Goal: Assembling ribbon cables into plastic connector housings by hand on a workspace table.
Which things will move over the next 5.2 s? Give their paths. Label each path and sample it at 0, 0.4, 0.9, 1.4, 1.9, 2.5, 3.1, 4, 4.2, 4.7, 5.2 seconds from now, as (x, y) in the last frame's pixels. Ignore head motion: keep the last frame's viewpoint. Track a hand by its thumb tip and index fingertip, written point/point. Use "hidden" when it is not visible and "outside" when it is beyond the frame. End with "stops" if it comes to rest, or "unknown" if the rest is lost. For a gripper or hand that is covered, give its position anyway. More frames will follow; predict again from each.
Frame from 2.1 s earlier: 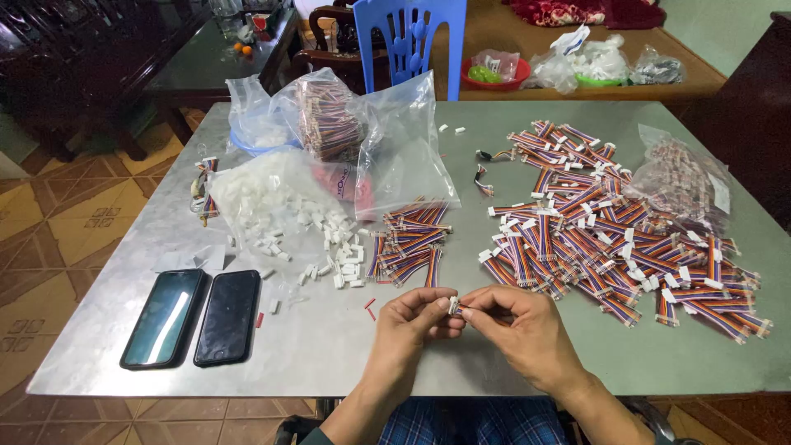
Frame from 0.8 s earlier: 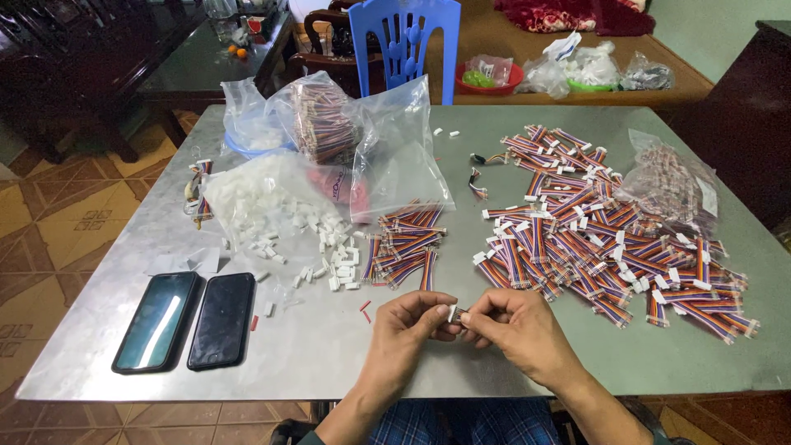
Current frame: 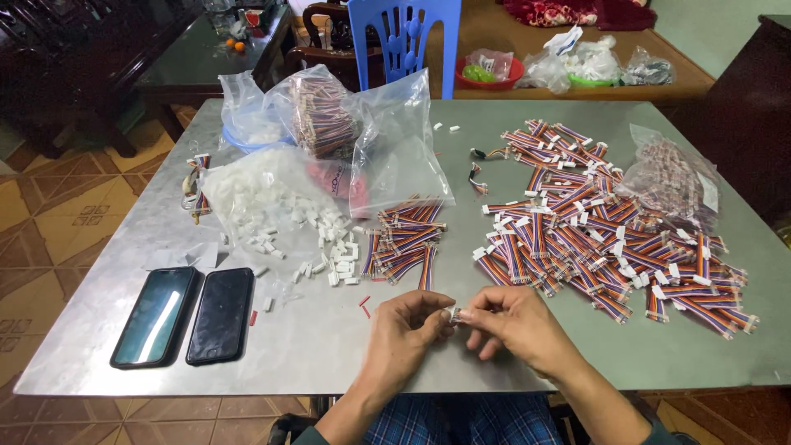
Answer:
multicolored ribbon cable: (465, 316) (466, 316) (461, 318) (460, 318) (461, 316) (452, 314) (452, 315) (456, 308) (479, 303) (504, 296) (529, 288)
white plastic connector housing: (454, 315) (449, 311) (448, 314) (450, 316) (447, 312) (443, 312) hidden hidden (456, 292) (477, 280) (497, 269)
multicolored ribbon cable: (426, 267) (426, 267) (426, 267) (426, 267) (426, 267) (426, 267) (426, 267) (426, 267) (426, 267) (431, 272) (444, 286)
left hand: (449, 313)/(454, 307) (447, 308)/(452, 304) (447, 311)/(452, 306) (446, 311)/(453, 306) (446, 309)/(450, 305) (444, 302)/(446, 319) (445, 304)/(447, 320) (435, 294)/(432, 320) (441, 298)/(442, 277) (412, 306)/(423, 302) (440, 313)/(419, 297)
right hand: (458, 316)/(465, 327) (456, 325)/(471, 335) (455, 325)/(461, 332) (456, 320)/(462, 325) (452, 322)/(458, 328) (452, 318)/(454, 314) (451, 311)/(450, 322) (444, 316)/(446, 329) (459, 305)/(460, 322) (471, 304)/(472, 290) (446, 309)/(443, 308)

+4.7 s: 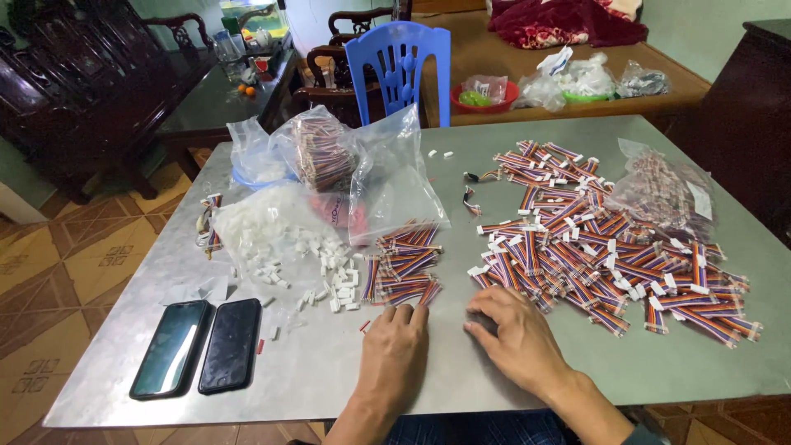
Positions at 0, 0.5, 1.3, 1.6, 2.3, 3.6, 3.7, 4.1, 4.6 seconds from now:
multicolored ribbon cable: (487, 316) (510, 307) stops
white plastic connector housing: (468, 302) (488, 290) stops
multicolored ribbon cable: (428, 295) (439, 309) (461, 324) (467, 340) (467, 372) (468, 369) (468, 368) (468, 371) (445, 343)
left hand: (411, 330)/(421, 326) (436, 336)/(415, 321) (459, 349)/(437, 327) (465, 363)/(449, 337) (446, 333)/(445, 341) (446, 332)/(446, 336) (446, 331)/(444, 336) (444, 333)/(446, 337) (437, 329)/(434, 338)
right hand: (468, 326)/(468, 311) (441, 332)/(439, 331) (452, 324)/(455, 332) (460, 322)/(470, 329) (442, 349)/(457, 363) (442, 343)/(458, 359) (442, 343)/(456, 357) (444, 344)/(457, 359) (440, 341)/(441, 348)

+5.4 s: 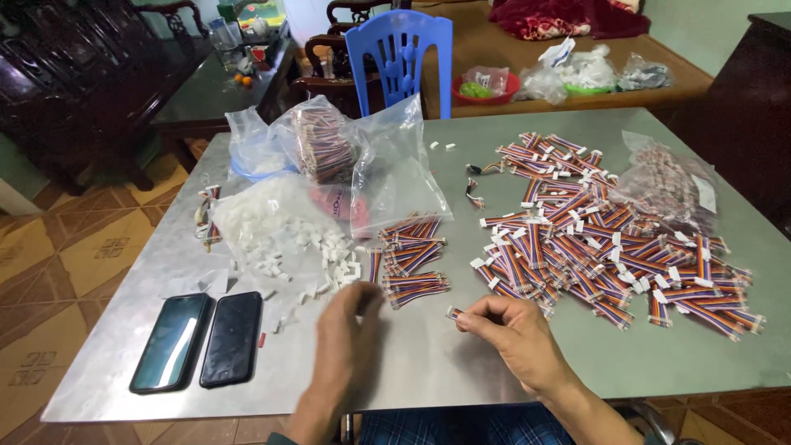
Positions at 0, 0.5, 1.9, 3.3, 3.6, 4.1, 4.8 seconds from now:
left hand: (379, 302)/(384, 301) (440, 313)/(443, 306) (447, 318)/(452, 314) stops
right hand: (459, 317)/(459, 325) (461, 324)/(454, 330) (462, 325)/(467, 339) (461, 332)/(465, 340) (462, 333)/(458, 341) (462, 334)/(470, 343) (457, 335)/(461, 340)

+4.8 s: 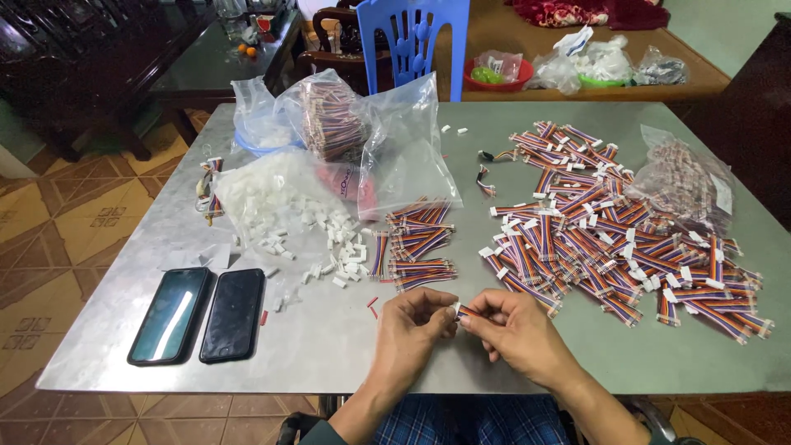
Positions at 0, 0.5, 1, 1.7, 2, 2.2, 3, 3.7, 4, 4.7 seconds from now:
multicolored ribbon cable: (470, 315) (460, 313) (459, 313) (459, 310) (458, 309) (472, 308) (489, 289) hidden hidden (527, 281)
white plastic connector housing: (455, 310) (450, 310) hidden hidden hidden (459, 299) (465, 282) hidden hidden (496, 272)
multicolored ribbon cable: hidden hidden hidden hidden hidden hidden (421, 283) (473, 293) stops
left hand: (454, 310)/(456, 305) (451, 301)/(452, 318) (454, 304)/(452, 322) (451, 301)/(451, 319) (446, 296)/(441, 319) (438, 293)/(434, 298) (417, 298)/(408, 291) (457, 312)/(454, 319) (458, 310)/(458, 316) (463, 319)/(463, 329)
right hand: (461, 321)/(464, 327) (456, 318)/(458, 320) (458, 313)/(458, 323) (453, 316)/(461, 326) (452, 316)/(458, 329) (459, 312)/(465, 322) (472, 294)/(469, 293) (474, 290)/(475, 306) (482, 283)/(479, 298) (462, 311)/(458, 309)

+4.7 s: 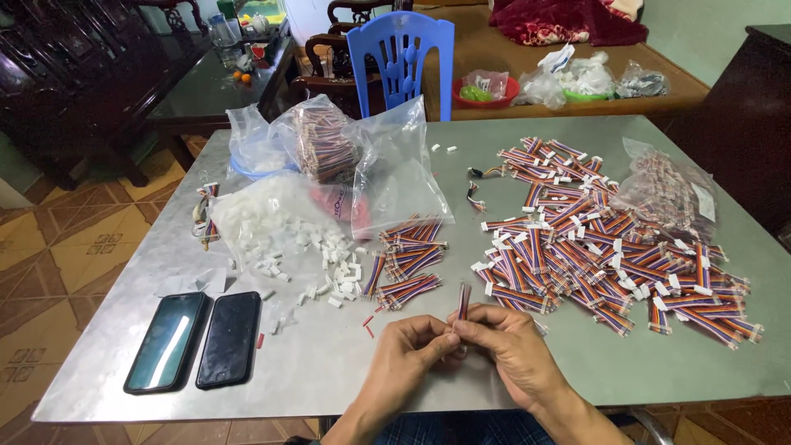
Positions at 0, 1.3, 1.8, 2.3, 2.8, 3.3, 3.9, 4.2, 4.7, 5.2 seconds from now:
multicolored ribbon cable: (462, 310) (471, 363) (468, 305) (464, 312) (464, 321) (465, 324) (467, 330) stops
white plastic connector housing: hidden hidden hidden hidden (444, 314) (448, 317) (454, 326) stops
left hand: (458, 335)/(458, 346) (450, 323)/(446, 330) (352, 305)/(351, 291) (342, 295)/(339, 303) (440, 313)/(443, 304) (444, 317)/(450, 308) (451, 325)/(457, 317) (449, 332)/(458, 316) stops
right hand: (458, 327)/(453, 326) (446, 337)/(456, 352) (472, 310)/(469, 316) (462, 314)/(463, 322) (459, 323)/(455, 330) (460, 325)/(458, 335) (464, 327)/(470, 342) (467, 331)/(473, 344) (459, 332)/(453, 343) (458, 338)/(469, 347)

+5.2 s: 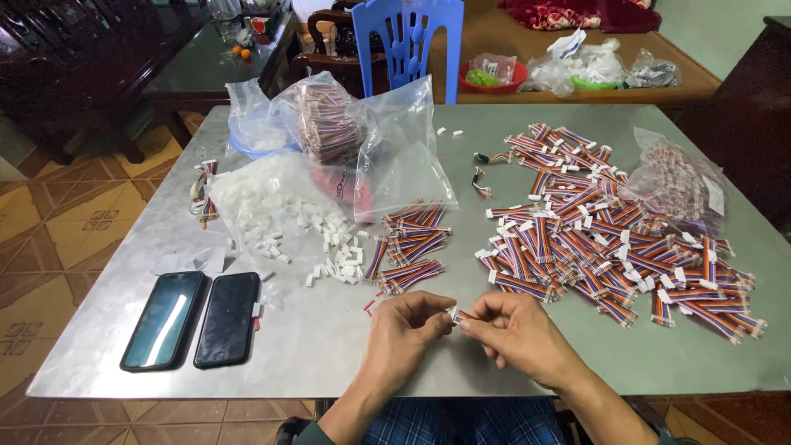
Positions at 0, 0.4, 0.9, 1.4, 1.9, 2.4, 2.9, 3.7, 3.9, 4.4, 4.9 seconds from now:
multicolored ribbon cable: (467, 319) (464, 320) (464, 320) (463, 318) (453, 315) (451, 317) (454, 314) (450, 313) (469, 308) hidden hidden
multicolored ribbon cable: hidden hidden hidden hidden hidden hidden hidden hidden hidden (421, 282) (447, 285)
left hand: (447, 319)/(456, 305) (451, 319)/(457, 309) (451, 320)/(457, 309) (442, 315)/(452, 304) (444, 302)/(443, 319) (447, 307)/(447, 323) (439, 299)/(438, 320) (441, 297)/(442, 319) (440, 295)/(442, 301) (391, 285)/(396, 288) (449, 313)/(430, 282)
right hand: (460, 324)/(470, 334) (460, 319)/(464, 333) (459, 320)/(466, 324) (454, 323)/(458, 330) (452, 322)/(454, 325) (451, 318)/(450, 323) (446, 319)/(451, 324) (447, 318)/(448, 331) (454, 314)/(455, 322) (448, 319)/(441, 297) (446, 309)/(439, 310)

